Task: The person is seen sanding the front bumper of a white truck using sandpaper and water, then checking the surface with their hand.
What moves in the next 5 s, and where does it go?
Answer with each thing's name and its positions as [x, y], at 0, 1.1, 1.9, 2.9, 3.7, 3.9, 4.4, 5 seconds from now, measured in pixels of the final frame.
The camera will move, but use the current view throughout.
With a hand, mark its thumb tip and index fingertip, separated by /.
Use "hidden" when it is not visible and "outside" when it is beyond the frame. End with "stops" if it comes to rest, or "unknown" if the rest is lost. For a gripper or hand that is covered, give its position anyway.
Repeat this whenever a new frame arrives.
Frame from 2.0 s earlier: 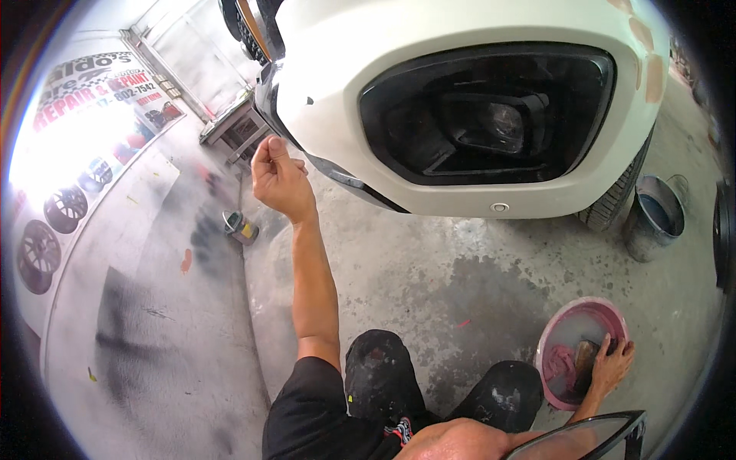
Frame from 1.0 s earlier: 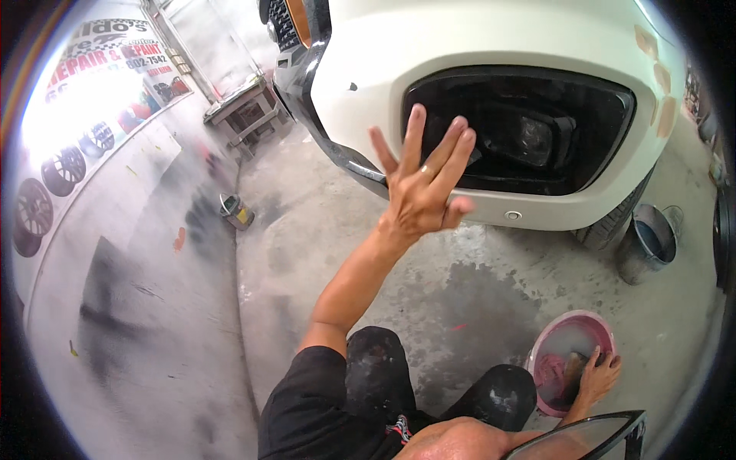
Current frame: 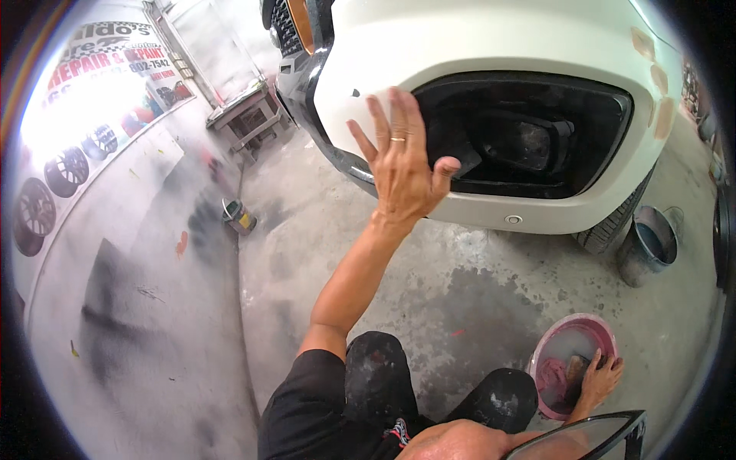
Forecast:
left hand: [441, 144]/[391, 88] [364, 125]/[339, 92] [340, 115]/[332, 89] [368, 110]/[360, 79] [386, 119]/[354, 89] [435, 184]/[417, 131] [351, 92]/[292, 93] unknown

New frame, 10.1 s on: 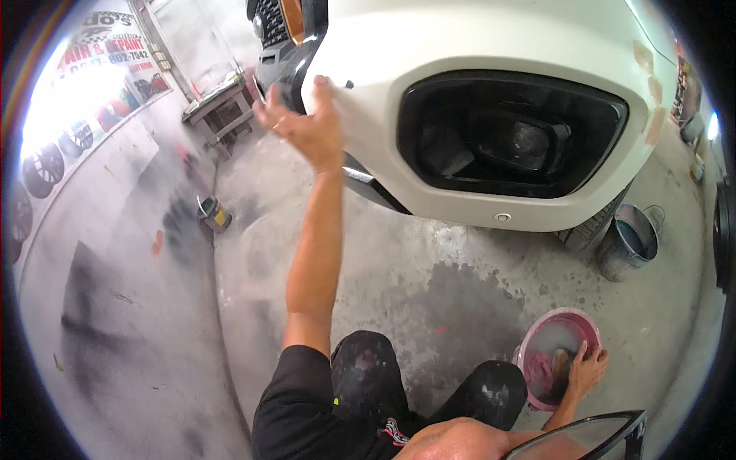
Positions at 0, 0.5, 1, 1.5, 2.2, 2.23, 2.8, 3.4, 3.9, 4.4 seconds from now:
black-framed eyeglasses: hidden hidden hidden hidden hidden hidden hidden [189, 58] [199, 86] hidden
left hand: [328, 76]/[271, 90] [323, 84]/[269, 105] [315, 89]/[259, 113] [261, 286]/[268, 298] unknown
right hand: [587, 342]/[601, 344] [588, 343]/[601, 346] [588, 346]/[602, 349] [570, 390]/[567, 400] unknown

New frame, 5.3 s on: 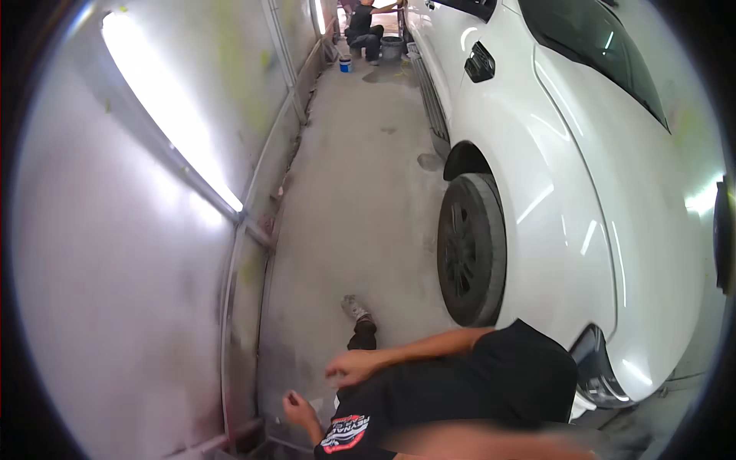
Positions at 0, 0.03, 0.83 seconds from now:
left hand: [295, 396]/[293, 396] [283, 367]/[282, 368] [348, 14]/[353, 21]
right hand: [333, 384]/[333, 383] [334, 369]/[332, 369] [392, 105]/[395, 104]

